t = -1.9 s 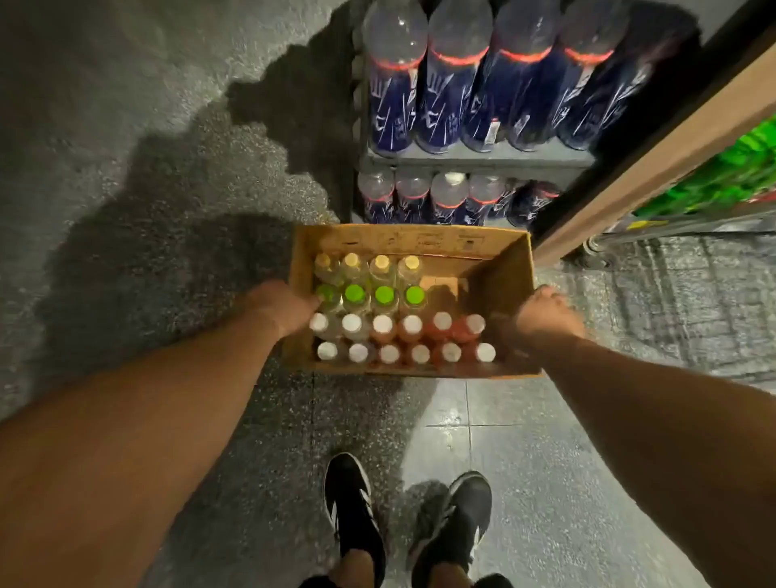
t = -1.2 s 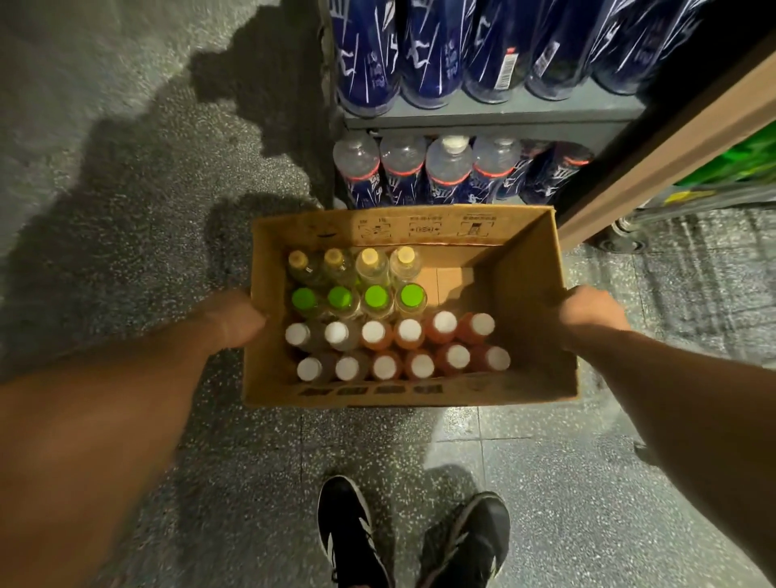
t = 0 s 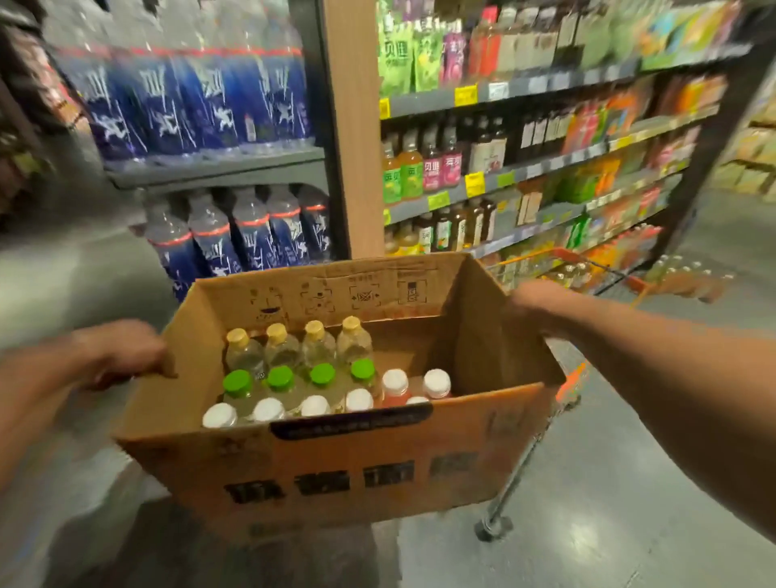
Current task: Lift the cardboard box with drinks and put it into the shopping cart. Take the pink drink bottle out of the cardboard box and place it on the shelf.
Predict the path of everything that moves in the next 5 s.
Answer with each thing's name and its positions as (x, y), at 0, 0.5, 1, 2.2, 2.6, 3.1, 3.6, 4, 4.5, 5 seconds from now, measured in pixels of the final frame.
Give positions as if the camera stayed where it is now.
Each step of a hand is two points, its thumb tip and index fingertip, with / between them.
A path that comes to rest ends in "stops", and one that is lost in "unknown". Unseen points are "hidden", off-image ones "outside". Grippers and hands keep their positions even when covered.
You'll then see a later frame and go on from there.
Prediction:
orange cardboard box of drinks: hidden hidden (629, 223) (572, 272) (554, 303) (544, 323) (553, 315) stops

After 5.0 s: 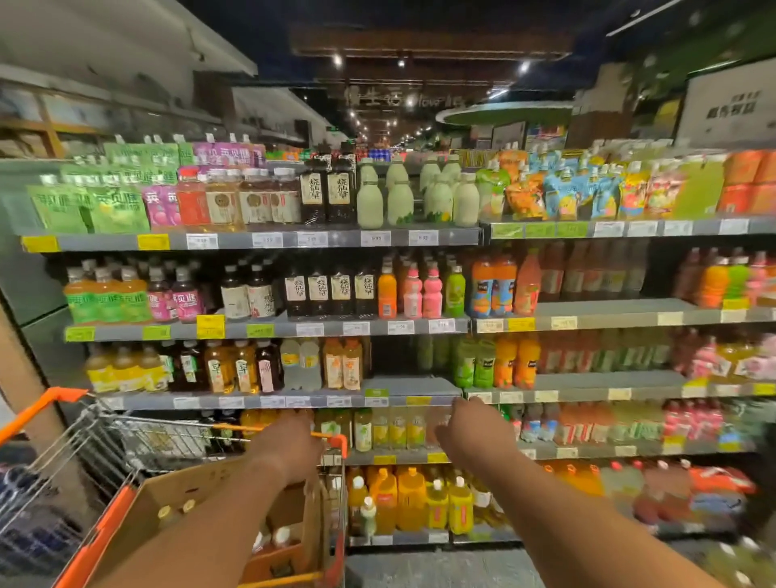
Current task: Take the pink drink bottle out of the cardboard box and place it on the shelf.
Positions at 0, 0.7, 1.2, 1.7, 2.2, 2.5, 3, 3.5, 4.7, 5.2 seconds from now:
pink drink bottle with white cap: (284, 544) (284, 544) (284, 544) (284, 544) (288, 550) (290, 555) (293, 561) (268, 532) (368, 277) (496, 286)
pink drink bottle with white cap: (287, 538) (287, 538) (287, 538) (287, 538) (287, 538) (291, 545) (292, 546) (277, 505) (392, 277) (518, 288)
left hand: (331, 437)/(323, 425) (308, 424)/(297, 427) (255, 504)/(245, 523) (249, 506)/(237, 517) (282, 537)/(274, 549) (288, 547)/(278, 562) (288, 549)/(280, 563) (264, 521)/(254, 532) (370, 250)/(357, 252) (502, 259)/(489, 259)
right hand: (442, 424)/(450, 417) (403, 387)/(404, 383) (326, 431)/(326, 428) (285, 457)/(287, 448) (282, 504)/(272, 507) (295, 521)/(275, 536) (277, 535)/(277, 542) (270, 490)/(259, 495) (385, 242)/(385, 240) (515, 252)/(517, 243)

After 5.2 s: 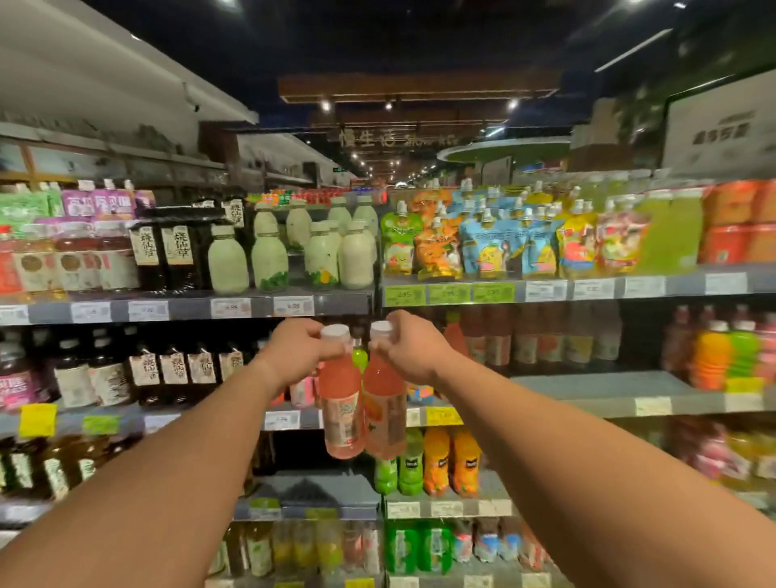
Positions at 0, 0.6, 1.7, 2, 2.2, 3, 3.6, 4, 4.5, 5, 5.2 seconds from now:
pink drink bottle with white cap: (341, 394) (499, 387) (501, 354) (493, 356) (489, 352) (483, 344) stops
pink drink bottle with white cap: (383, 393) (542, 400) (533, 355) (530, 356) (517, 352) (506, 344) stops
left hand: (353, 350)/(341, 348) (514, 351)/(497, 349) (515, 339)/(488, 337) (502, 381)/(480, 371) (495, 375)/(481, 369) (486, 374)/(470, 366) (502, 382)/(485, 380) (349, 511)/(323, 506) outside outside outside
right hand: (371, 340)/(386, 322) (532, 351)/(546, 336) (528, 332)/(539, 335) (533, 382)/(540, 361) (516, 376)/(527, 364) (510, 370)/(521, 365) (519, 366)/(530, 353) (380, 490)/(386, 454) outside outside outside

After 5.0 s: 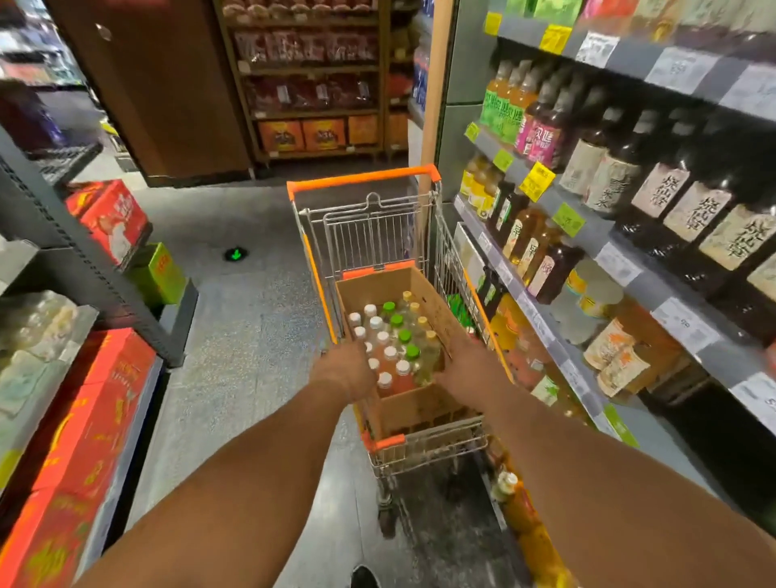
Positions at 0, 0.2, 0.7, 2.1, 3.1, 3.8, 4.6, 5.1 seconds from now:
pink drink bottle with white cap: (386, 387) (386, 387) (386, 387) (399, 342) (622, 336) hidden hidden hidden
pink drink bottle with white cap: (404, 377) (404, 377) (404, 377) (421, 327) (753, 390) hidden hidden hidden
left hand: (372, 370)/(366, 357) (371, 352)/(368, 344) (392, 364)/(388, 361) (407, 315)/(400, 319) (698, 303)/(706, 277) unknown
right hand: (430, 362)/(442, 342) (432, 364)/(440, 346) (410, 359)/(414, 352) (418, 320)/(422, 315) outside unknown

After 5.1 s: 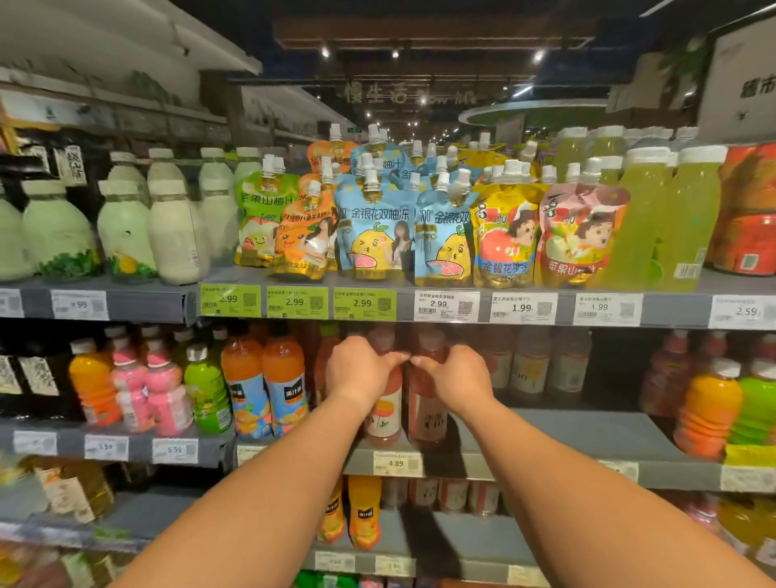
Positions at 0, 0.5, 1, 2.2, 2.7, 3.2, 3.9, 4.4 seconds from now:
left hand: (409, 352)/(370, 361) (397, 363)/(368, 371) (396, 367)/(368, 367) outside outside outside outside outside
right hand: (413, 354)/(444, 372) (408, 364)/(436, 370) (404, 368)/(441, 369) outside outside outside outside outside

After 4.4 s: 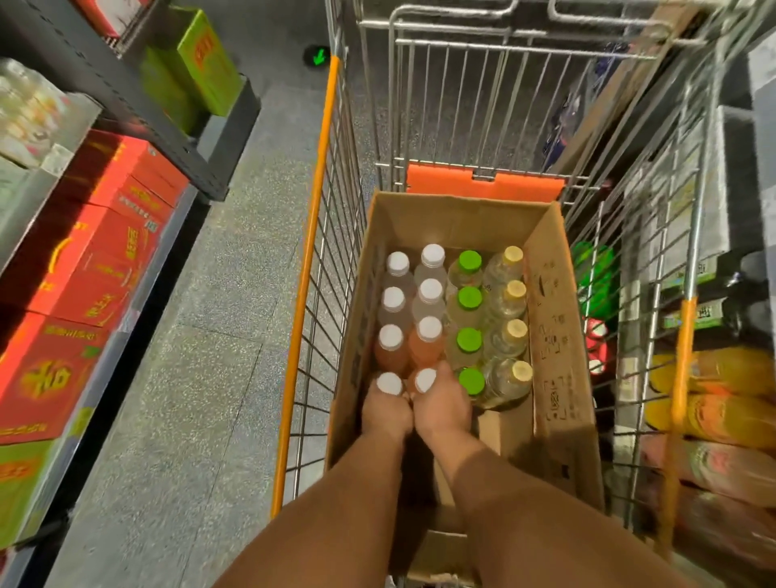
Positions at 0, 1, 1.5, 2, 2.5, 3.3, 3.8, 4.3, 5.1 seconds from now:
peach-pink drink bottle with white cap: (388, 390) (482, 356) outside hidden hidden hidden hidden hidden hidden
peach-pink drink bottle with white cap: (423, 387) (553, 491) hidden hidden hidden hidden hidden hidden hidden
left hand: (403, 389)/(396, 382) (560, 451)/(528, 402) unknown
right hand: (418, 384)/(429, 372) (566, 453)/(602, 443) unknown

